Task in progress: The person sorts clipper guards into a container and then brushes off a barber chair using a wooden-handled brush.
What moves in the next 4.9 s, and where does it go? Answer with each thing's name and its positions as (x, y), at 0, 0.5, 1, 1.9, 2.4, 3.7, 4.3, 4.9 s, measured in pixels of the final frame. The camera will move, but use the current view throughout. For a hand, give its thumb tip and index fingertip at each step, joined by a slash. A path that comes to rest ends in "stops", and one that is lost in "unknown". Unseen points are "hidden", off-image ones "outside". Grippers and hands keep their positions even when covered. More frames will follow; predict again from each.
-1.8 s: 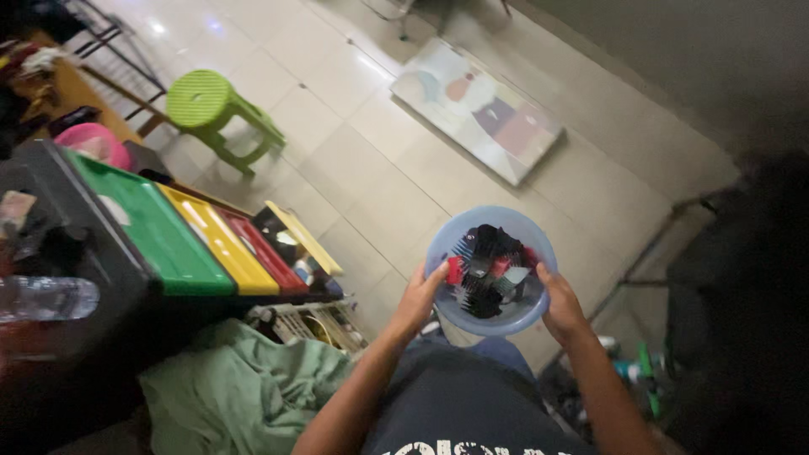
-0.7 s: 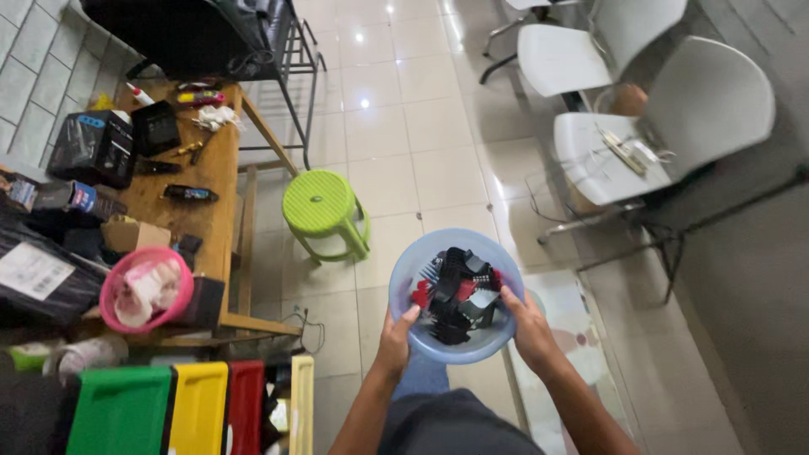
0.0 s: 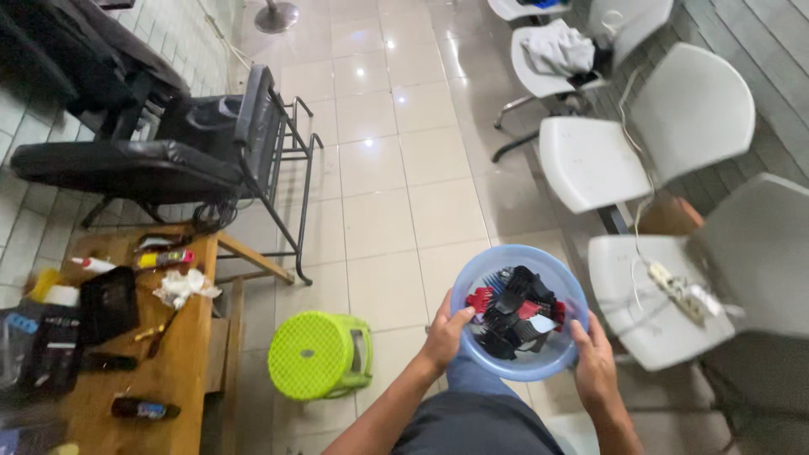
blue plastic bowl: (518, 312) (411, 120) (399, 10) outside outside outside outside outside
red clipper guard: (528, 310) (418, 113) (405, 7) outside hidden hidden outside outside
pale blue clipper guard: (542, 324) (432, 116) (412, 11) hidden hidden hidden outside outside
blue clipper guard: (497, 282) (392, 105) outside outside outside outside outside outside
small red clipper guard: (479, 301) (385, 125) (374, 12) outside outside outside outside outside
left hand: (472, 309)/(476, 287) (376, 135)/(377, 129) (367, 6)/(371, 5) outside outside outside outside outside
right hand: (576, 323)/(567, 304) (447, 99)/(441, 97) (432, 5)/(429, 9) outside outside outside outside outside

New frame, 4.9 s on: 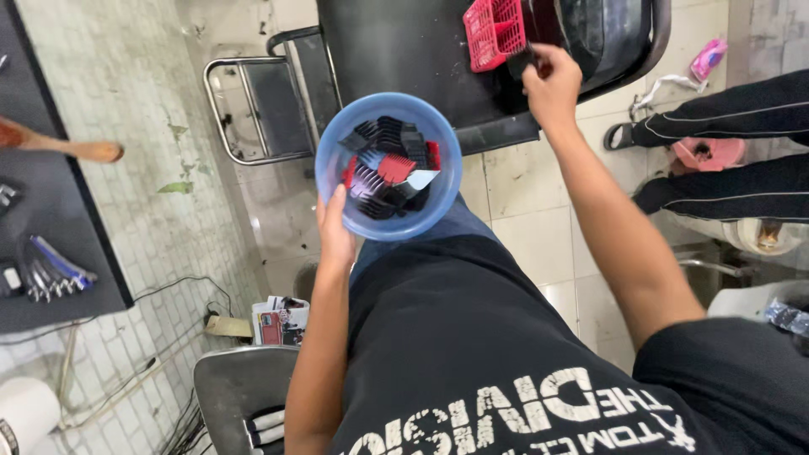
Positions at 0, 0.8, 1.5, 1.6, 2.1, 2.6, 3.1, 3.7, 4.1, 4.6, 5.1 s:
blue plastic bowl: (388, 166) (389, 151) (377, 149) (377, 150) (392, 137) (387, 145) (374, 168) (384, 156) (397, 145) (395, 148) (375, 168)
red plastic divided basket: (494, 33) (489, 17) (418, 42) (419, 31) stops
red clipper guard: (396, 168) (397, 148) (385, 146) (384, 146) (395, 134) (390, 62) (405, 67) (400, 71) stops
small black clipper guard: hidden hidden hidden hidden hidden (387, 108) (371, 132) (382, 119) (394, 107) (405, 76) (407, 43)
small black clipper guard: hidden hidden hidden hidden hidden (404, 184) (395, 202) (405, 193) (411, 185) (411, 188) (396, 202)
pale blue clipper guard: (420, 181) (425, 147) (412, 139) (412, 139) (416, 141) (405, 135) (394, 157) (403, 148) (416, 140) (414, 144) (393, 159)
large black clipper guard: (389, 134) (377, 120) (358, 122) (357, 123) (370, 106) (366, 120) (356, 142) (361, 134) (373, 123) (381, 119) (361, 139)
blue clipper guard: (370, 158) (372, 150) (359, 154) (359, 155) (376, 140) (371, 148) (362, 171) (370, 161) (382, 148) (381, 150) (362, 171)
lavender clipper guard: (365, 181) (380, 173) (369, 176) (370, 176) (385, 163) (382, 170) (373, 191) (381, 182) (389, 171) (387, 174) (373, 191)
small red clipper guard: (350, 172) (361, 173) (353, 180) (351, 181) (364, 164) (360, 172) (355, 195) (361, 185) (369, 171) (368, 174) (354, 193)
left hand: (341, 187)/(339, 163) (357, 189)/(348, 176) (350, 199)/(335, 185) (350, 199)/(337, 186) (360, 181)/(354, 163) (357, 191)/(350, 173) (352, 214)/(344, 196) (358, 203)/(349, 187) (368, 187)/(355, 170) (365, 192)/(355, 174) (352, 211)/(339, 193)
right hand: (528, 64)/(530, 47) (478, 32)/(483, 25) (429, 89)/(424, 71) (412, 49)/(408, 44) (409, 136)/(392, 135) (408, 60)/(402, 52) (417, 67)/(414, 60) (389, 38)/(386, 36) (401, 98)/(382, 107) (408, 86)/(394, 84) (416, 42)/(404, 35)

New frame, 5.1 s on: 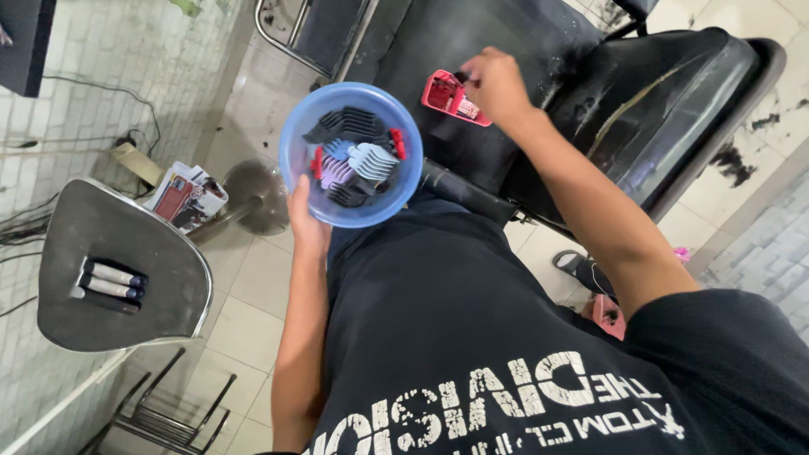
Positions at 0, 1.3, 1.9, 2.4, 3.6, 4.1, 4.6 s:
blue plastic bowl: (351, 155) (372, 130) (358, 141) (354, 146) (379, 142) (378, 144) (367, 147)
small black clipper guard: (346, 196) (360, 177) (459, 86) (446, 84) hidden hidden hidden
pale blue clipper guard: (372, 161) (386, 129) (380, 144) (377, 150) (390, 152) (471, 88) (471, 103)
large black clipper guard: (359, 124) (378, 99) (363, 110) (360, 117) (380, 110) (388, 114) (378, 117)
blue clipper guard: (339, 149) (356, 128) (343, 136) (340, 144) (363, 137) (367, 138) (356, 141)
lavender clipper guard: (335, 173) (348, 152) (340, 159) (337, 166) (356, 160) (357, 159) (349, 163)
small red clipper guard: (317, 162) (332, 140) (322, 151) (319, 156) (339, 145) (339, 144) (330, 151)
left hand: (302, 176)/(307, 150) (321, 159)/(328, 138) (312, 168)/(320, 149) (308, 174)/(316, 154) (332, 164)/(337, 145) (329, 165)/(342, 147) (319, 170)/(327, 151)
right hand: (469, 83)/(464, 69) (366, 194)/(365, 181) (460, 86)/(460, 73) (452, 89)/(451, 81) (397, 161)/(388, 141) (489, 79)/(483, 64) (484, 100)/(482, 96)

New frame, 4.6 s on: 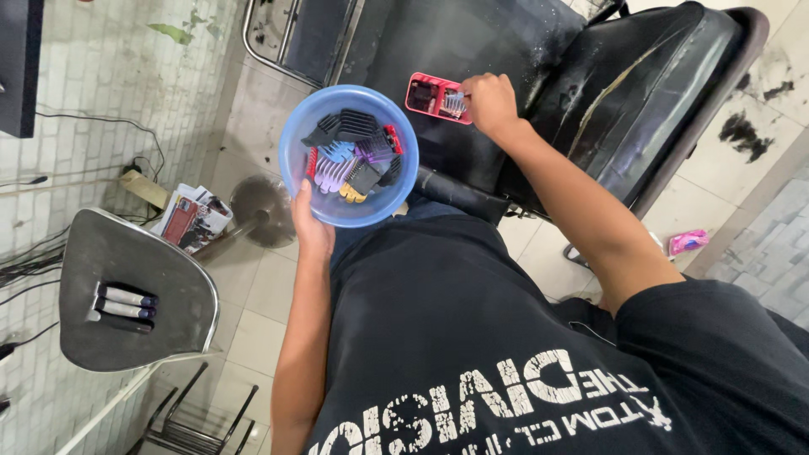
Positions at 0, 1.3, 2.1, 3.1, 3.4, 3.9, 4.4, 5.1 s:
blue plastic bowl: (349, 155) (365, 158) (377, 152) (374, 156) (361, 159) (359, 163) (360, 163) (376, 155)
large black clipper guard: (356, 125) (371, 126) (369, 131) (405, 102) (468, 79) (456, 100) stops
blue clipper guard: (338, 150) (350, 153) (355, 150) (358, 151) (348, 155) (347, 158) (347, 159) (361, 150)
lavender clipper guard: (332, 173) (345, 174) (351, 174) (349, 177) (341, 180) (340, 185) (340, 184) (352, 175)
small red clipper guard: (312, 163) (326, 162) (331, 151) (330, 156) (320, 161) (320, 166) (320, 164) (333, 154)
left hand: (302, 182)/(311, 163) (316, 183)/(324, 164) (328, 175)/(333, 156) (325, 175)/(336, 160) (315, 182)/(328, 166) (313, 186)/(324, 169) (314, 186)/(324, 170) (327, 175)/(333, 158)
right hand: (466, 98)/(463, 95) (448, 79)/(447, 73) (375, 155)/(361, 119) (418, 117)/(403, 92) (481, 68)/(480, 66) (462, 105)/(460, 102) (462, 115)/(458, 114) (397, 114)/(390, 103)

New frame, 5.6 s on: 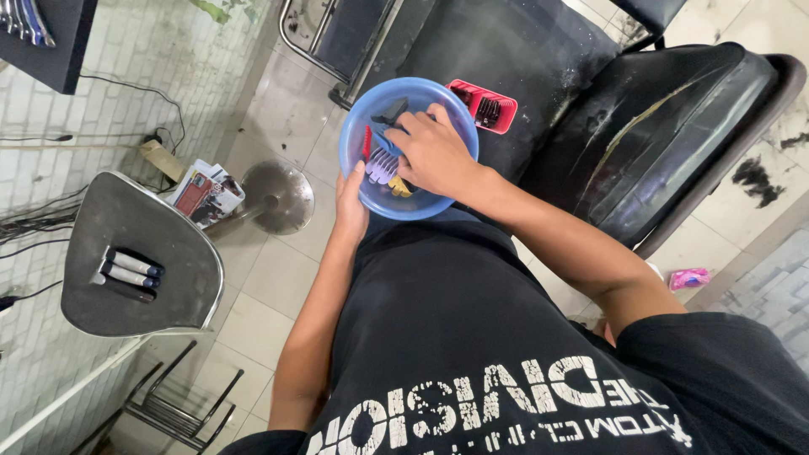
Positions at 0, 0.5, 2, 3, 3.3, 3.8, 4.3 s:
blue plastic bowl: (408, 148) (408, 146) (388, 155) (403, 149) (412, 142) (412, 142) (403, 140)
blue clipper guard: (388, 142) (411, 114) (489, 106) hidden hidden hidden hidden
lavender clipper guard: (382, 166) (386, 159) (372, 170) (382, 164) (385, 168) (389, 140) (470, 86)
small red clipper guard: (367, 143) (371, 141) (354, 153) (367, 145) (372, 135) (366, 133) (357, 133)
left hand: (359, 164)/(369, 149) (359, 160)/(371, 149) (341, 174)/(349, 154) (355, 164)/(363, 146) (360, 157)/(373, 145) (360, 157)/(373, 143) (354, 159)/(363, 143)
right hand: (404, 157)/(387, 135) (431, 109)/(428, 103) (501, 113)/(497, 106) (433, 120)/(429, 112) (386, 184)/(378, 158) (394, 149)/(390, 136) (494, 84)/(494, 78)

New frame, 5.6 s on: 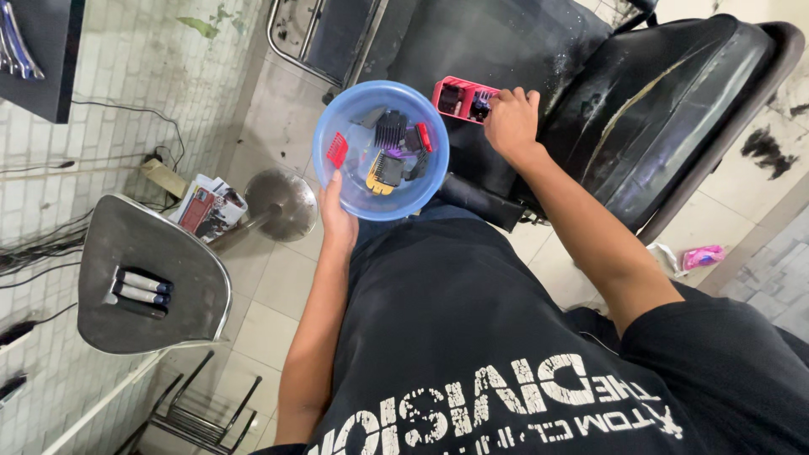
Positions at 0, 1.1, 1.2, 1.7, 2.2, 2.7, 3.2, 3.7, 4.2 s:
blue plastic bowl: (380, 150) (401, 143) (398, 145) (360, 149) (366, 152) (369, 150) stops
small red clipper guard: (338, 149) (360, 153) (359, 157) (457, 90) (455, 85) (457, 97) (457, 100) (448, 102) hidden
left hand: (334, 175)/(342, 156) (351, 164)/(362, 149) (345, 167)/(359, 152) (317, 174)/(333, 158) (320, 175)/(336, 159) (323, 173)/(332, 156) (328, 170)/(339, 154) stops
right hand: (492, 115)/(494, 107) (363, 165)/(359, 144) (358, 168)/(362, 152) (467, 89)/(468, 71) (458, 104)/(452, 105) (465, 87)/(457, 86) (458, 98)/(463, 98) (458, 102)/(457, 98) (457, 112)/(446, 109)

